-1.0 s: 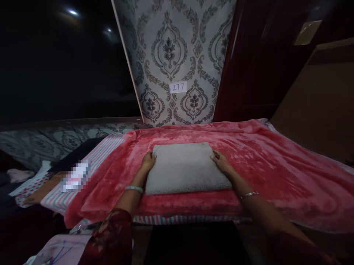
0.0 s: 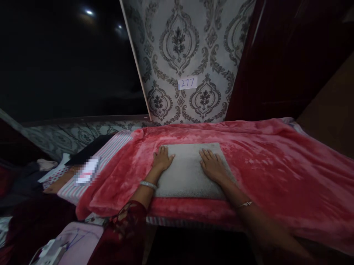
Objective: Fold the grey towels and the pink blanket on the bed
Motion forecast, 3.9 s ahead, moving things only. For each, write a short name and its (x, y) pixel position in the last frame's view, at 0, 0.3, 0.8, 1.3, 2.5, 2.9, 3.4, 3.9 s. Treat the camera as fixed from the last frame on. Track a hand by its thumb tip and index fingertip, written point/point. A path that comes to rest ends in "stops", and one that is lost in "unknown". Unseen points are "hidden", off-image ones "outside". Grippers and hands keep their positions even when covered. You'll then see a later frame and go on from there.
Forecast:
left hand: (172, 155)/(167, 149) (177, 149)/(174, 142) (190, 151)/(186, 145) (171, 151)/(166, 146) (172, 163)/(169, 155) (195, 154)/(192, 147) (169, 148)/(166, 145) (207, 152)/(206, 146)
right hand: (202, 162)/(200, 153) (205, 151)/(202, 144) (204, 151)/(201, 145) (206, 150)/(203, 144) (209, 162)/(205, 152) (199, 154)/(197, 147) (199, 153)/(197, 147) (216, 150)/(210, 143)

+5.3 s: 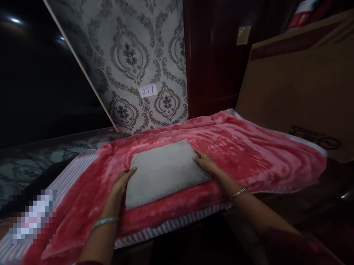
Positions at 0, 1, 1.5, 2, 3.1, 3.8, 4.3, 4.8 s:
folded grey towel: (165, 172) (191, 170) (189, 170) (186, 164) hidden hidden hidden hidden
left hand: (137, 168)/(137, 169) (149, 170)/(151, 168) unknown
right hand: (192, 158)/(190, 149) (230, 164)/(233, 156) (216, 172)/(216, 168) (219, 165)/(222, 149) unknown

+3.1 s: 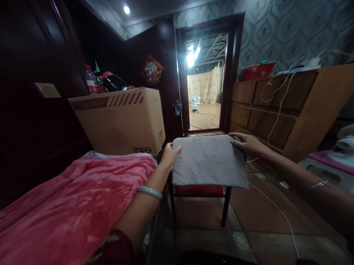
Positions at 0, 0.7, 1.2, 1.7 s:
folded grey towel: (207, 160) (209, 161) (211, 163) (195, 175)
left hand: (184, 147)/(178, 145) (179, 153)/(176, 142) (170, 163)/(165, 153) outside

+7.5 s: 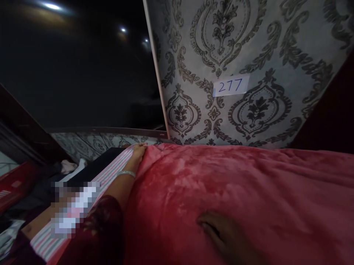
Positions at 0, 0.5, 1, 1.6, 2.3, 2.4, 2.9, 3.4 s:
pink fleece blanket: (254, 206) (254, 212) (258, 219) (245, 207) (257, 206) (258, 205) (266, 223) outside
left hand: (151, 144)/(148, 145) (175, 209)/(169, 211) (158, 162)/(155, 154) (148, 147)/(144, 137) (143, 150)/(139, 151) (143, 150)/(140, 151) (129, 181)/(134, 174) outside/(65, 249)
right hand: (205, 223)/(195, 225) (205, 223)/(195, 224) (205, 223)/(195, 225) (204, 222)/(194, 223) (205, 223)/(197, 224) (205, 222)/(197, 224) (205, 220)/(198, 220) outside

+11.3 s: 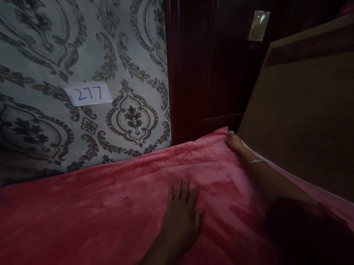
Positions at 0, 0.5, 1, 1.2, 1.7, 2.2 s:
pink fleece blanket: (138, 213) (139, 216) (159, 239) (162, 232) (158, 222) (156, 218)
left hand: (202, 209)/(197, 189) (202, 208)/(198, 189) (200, 209)/(193, 191) (160, 197)/(158, 186) (83, 178)/(89, 172) (68, 177)/(70, 172)
right hand: (224, 138)/(225, 131) (224, 154)/(225, 149) (199, 181)/(195, 168) (198, 182)/(196, 169) (179, 152)/(175, 147) (177, 150)/(175, 147)

